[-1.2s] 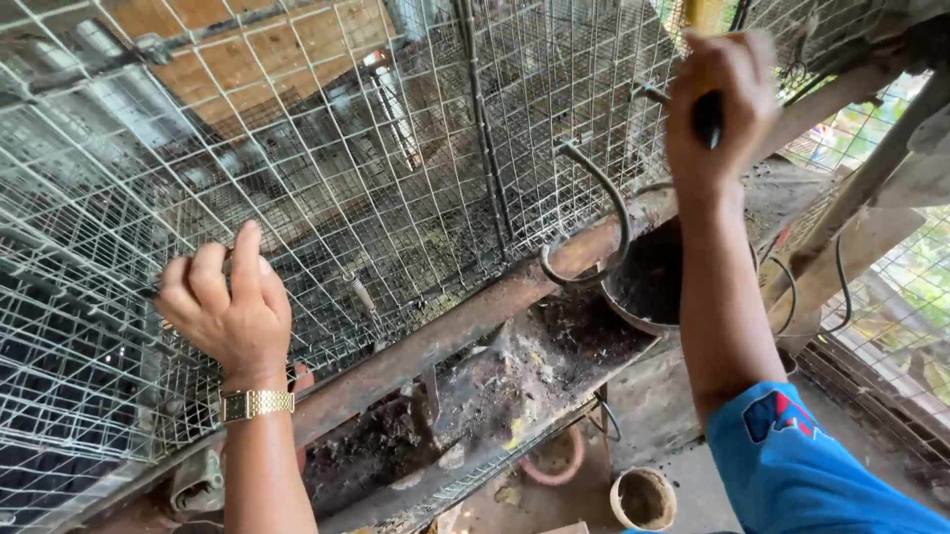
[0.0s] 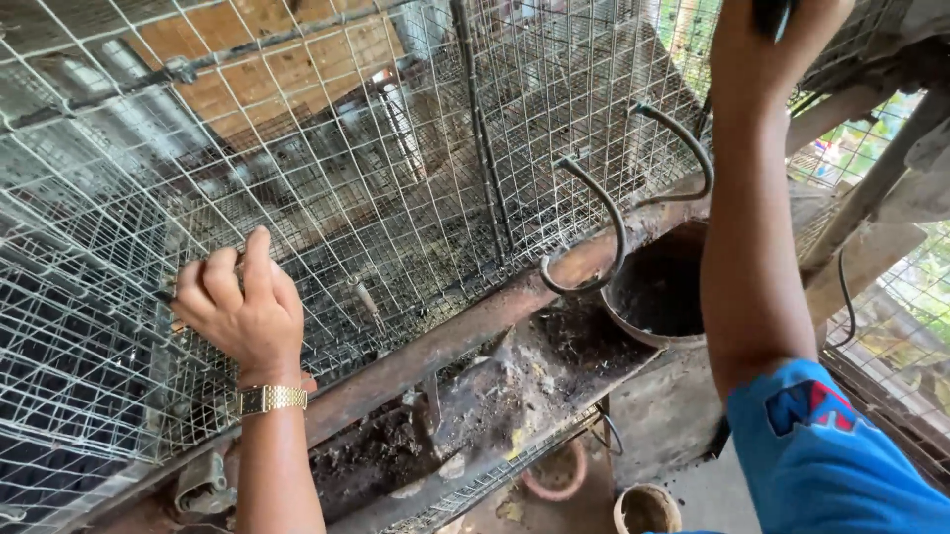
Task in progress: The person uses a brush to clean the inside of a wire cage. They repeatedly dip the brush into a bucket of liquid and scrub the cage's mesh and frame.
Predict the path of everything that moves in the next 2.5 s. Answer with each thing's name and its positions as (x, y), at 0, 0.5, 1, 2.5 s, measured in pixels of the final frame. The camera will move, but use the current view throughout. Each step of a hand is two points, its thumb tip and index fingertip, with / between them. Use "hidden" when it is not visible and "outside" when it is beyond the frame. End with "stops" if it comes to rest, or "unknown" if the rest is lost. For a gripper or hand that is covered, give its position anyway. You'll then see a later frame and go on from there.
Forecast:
yellow-handled paintbrush: hidden hidden (795, 46) (519, 340)
wire mesh cage door: (319, 208) (319, 208) (319, 208) (342, 282)
left hand: (250, 254)/(261, 228) (252, 251)/(261, 228) (261, 250)/(263, 226) (247, 329)/(239, 273)

